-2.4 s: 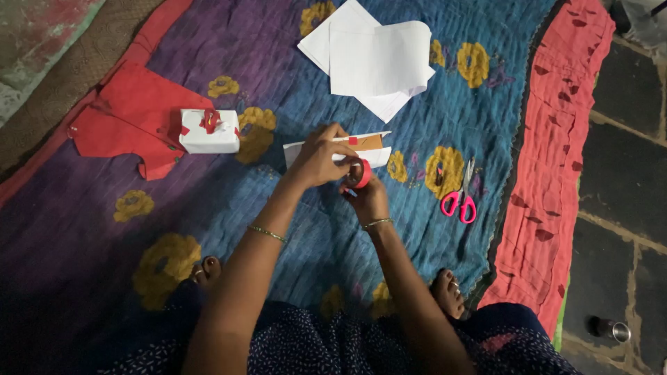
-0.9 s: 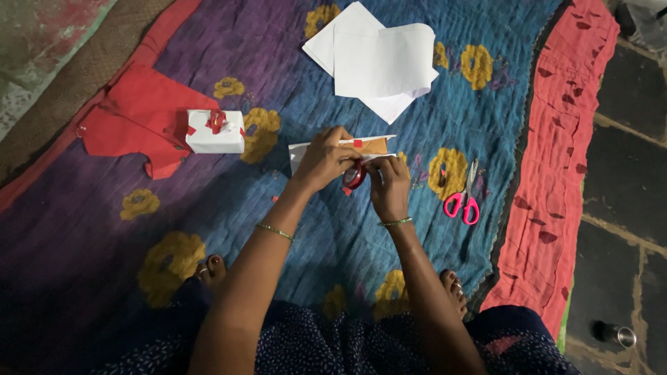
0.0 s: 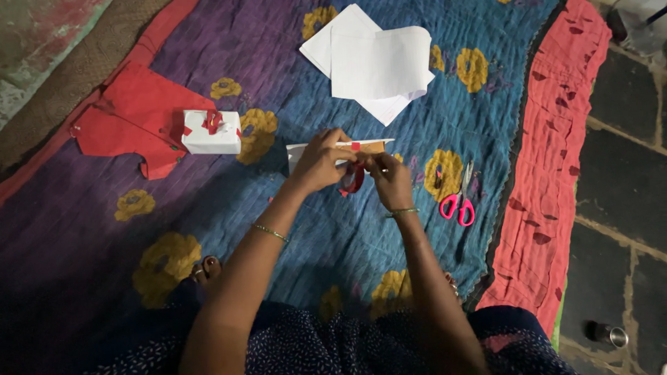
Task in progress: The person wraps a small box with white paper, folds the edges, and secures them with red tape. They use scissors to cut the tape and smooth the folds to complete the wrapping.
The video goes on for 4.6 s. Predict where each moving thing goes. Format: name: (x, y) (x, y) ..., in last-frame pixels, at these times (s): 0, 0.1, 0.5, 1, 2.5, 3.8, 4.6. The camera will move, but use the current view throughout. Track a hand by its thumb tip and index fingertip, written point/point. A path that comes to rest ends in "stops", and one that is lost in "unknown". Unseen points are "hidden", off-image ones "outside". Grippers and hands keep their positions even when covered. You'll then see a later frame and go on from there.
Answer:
roll of red tape: (353, 178) (356, 178) (359, 190) (359, 193) (353, 173) stops
left hand: (349, 167)/(355, 159) (347, 168)/(355, 159) (349, 163)/(355, 160) (349, 162)/(354, 160) (345, 152)/(348, 147) (353, 158)/(348, 151) (351, 158)/(348, 152)
right hand: (369, 159)/(368, 159) (372, 163)/(371, 164) (371, 182)/(373, 171) (371, 180)/(370, 183) (354, 166)/(360, 159) (360, 156)/(357, 147) (355, 152)/(377, 137)

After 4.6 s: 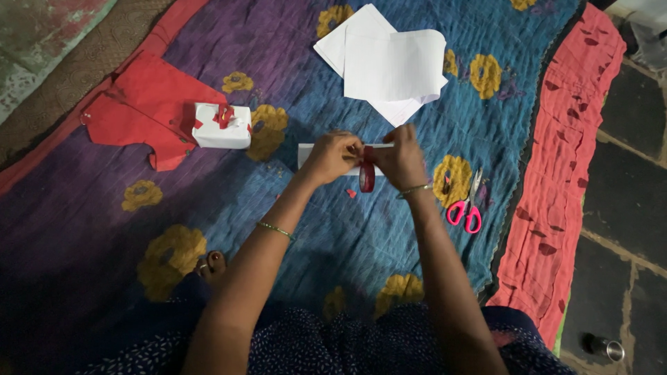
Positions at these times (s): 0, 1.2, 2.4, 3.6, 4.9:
pink-handled scissors: (468, 205) (468, 205) (466, 192) (462, 122) (409, 171)
left hand: (362, 160)/(359, 153) (353, 164)/(362, 150) (372, 177)/(361, 140) (369, 176)/(364, 140) (366, 178)/(362, 140)
right hand: (366, 154)/(389, 140) (373, 167)/(367, 177) (437, 195)/(461, 196) (457, 130)/(447, 121) (410, 187)/(394, 168)

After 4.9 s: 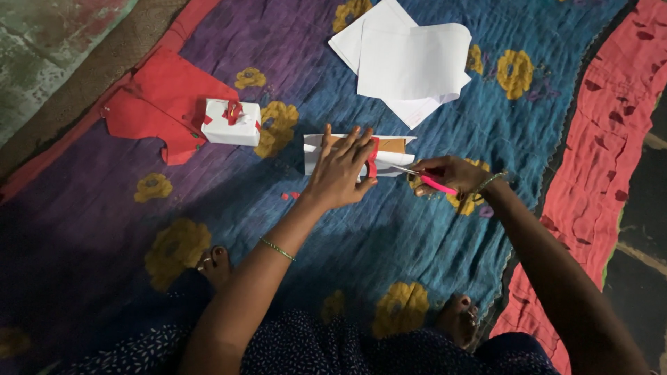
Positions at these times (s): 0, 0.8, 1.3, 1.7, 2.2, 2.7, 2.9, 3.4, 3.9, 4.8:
box partly wrapped in white paper: (357, 155) (359, 155) (359, 156) (358, 155) (359, 154) (360, 159) (359, 158) (359, 160) (360, 161) (341, 118)
roll of red tape: (368, 170) (367, 172) (366, 173) (365, 175) (347, 187) (330, 199) stops
pink-handled scissors: (421, 176) (416, 173) (414, 173) (409, 174) (420, 197) (407, 231) stops
left hand: (375, 181)/(372, 140) (374, 184)/(373, 141) (373, 183)/(372, 140) (372, 186)/(372, 139) (369, 185)/(372, 138) (366, 157)/(373, 150) (367, 154)/(374, 146) (373, 157)/(375, 146) (370, 161)/(374, 136) (314, 120)/(291, 109)
right hand: (422, 193)/(408, 170) (416, 178)/(404, 168) (411, 188)/(402, 170) (405, 188)/(400, 173) (420, 214)/(417, 185) (392, 178)/(396, 170) (376, 158)/(383, 138) (374, 162)/(381, 137) (379, 168)/(382, 138) (365, 137)/(361, 141)

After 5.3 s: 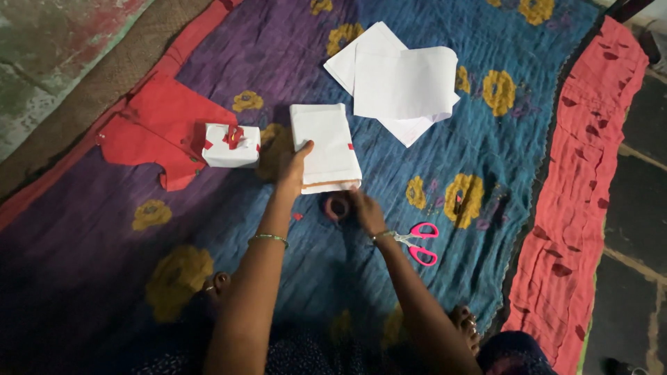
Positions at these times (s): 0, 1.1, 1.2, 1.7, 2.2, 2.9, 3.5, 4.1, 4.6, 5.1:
box partly wrapped in white paper: (325, 148) (347, 169) (346, 170) (346, 173) stops
left hand: (311, 143)/(313, 145) (338, 141)/(341, 127) (338, 142)/(342, 128) (342, 138)/(340, 136) (335, 135)/(323, 123) (323, 132)/(313, 132) (320, 133)/(319, 136) (321, 133)/(323, 131) (321, 137)/(320, 136) (319, 144)/(323, 137)
right hand: (348, 194)/(347, 191) (346, 145)/(344, 130) (346, 145)/(343, 132) (358, 144)/(354, 135) (359, 143)/(356, 134) (358, 144)/(357, 138) (357, 144)/(357, 138) (358, 145)/(359, 141) (345, 142)/(333, 136) (336, 144)/(330, 138)

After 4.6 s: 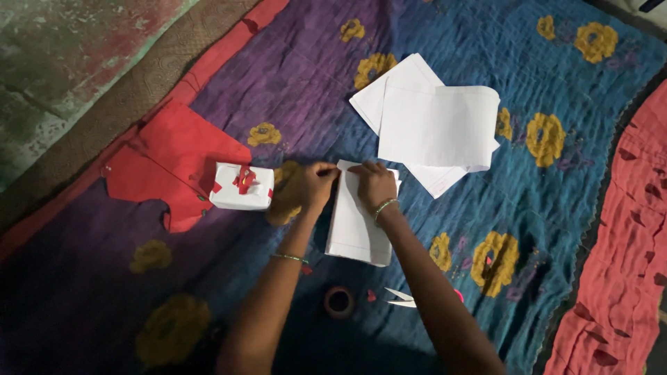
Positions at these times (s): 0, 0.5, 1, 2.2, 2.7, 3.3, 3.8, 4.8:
box partly wrapped in white paper: (362, 213) (363, 214) (364, 214) (385, 198) (379, 205) stops
left hand: (338, 168)/(337, 166) (336, 175)/(341, 168) (353, 189)/(348, 173) (372, 192)/(365, 176) (371, 196)/(358, 169) (375, 203)/(371, 181) stops
right hand: (363, 176)/(351, 169) (354, 180)/(348, 172) (376, 175)/(381, 161) (425, 174)/(418, 168) (381, 181)/(392, 162) (382, 170)/(382, 165) stops

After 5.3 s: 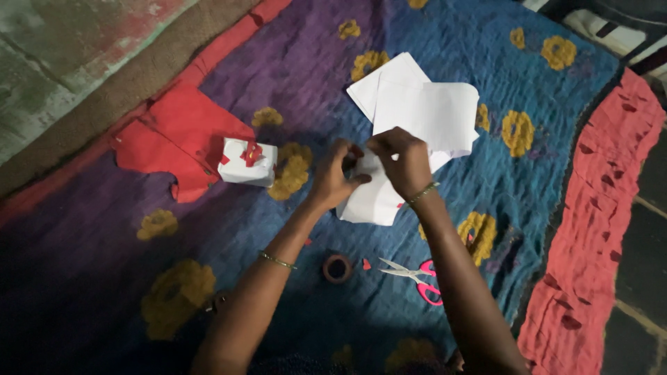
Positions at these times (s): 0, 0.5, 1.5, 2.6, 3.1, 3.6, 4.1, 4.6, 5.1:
box partly wrapped in white paper: (375, 190) (375, 191) (376, 189) (381, 190) (380, 189) (377, 188) (376, 186) (378, 181) (378, 174)
roll of red tape: (337, 269) (337, 269) (337, 269) (337, 269) (337, 269) (337, 269) (334, 259) (396, 196) (390, 191)
left hand: (369, 179)/(358, 151) (371, 183)/(369, 161) (356, 178)/(362, 165) (366, 183)/(363, 169) (368, 183)/(374, 167) (365, 178)/(371, 169) (364, 176)/(368, 167) (369, 186)/(376, 147) (382, 213)/(383, 160)
right hand: (372, 146)/(371, 140) (377, 157)/(379, 155) (375, 191)/(362, 178) (383, 193)/(383, 164) (400, 185)/(399, 165) (393, 197)/(407, 177) (336, 265)/(330, 254) (392, 198)/(390, 185) (385, 197)/(386, 188)

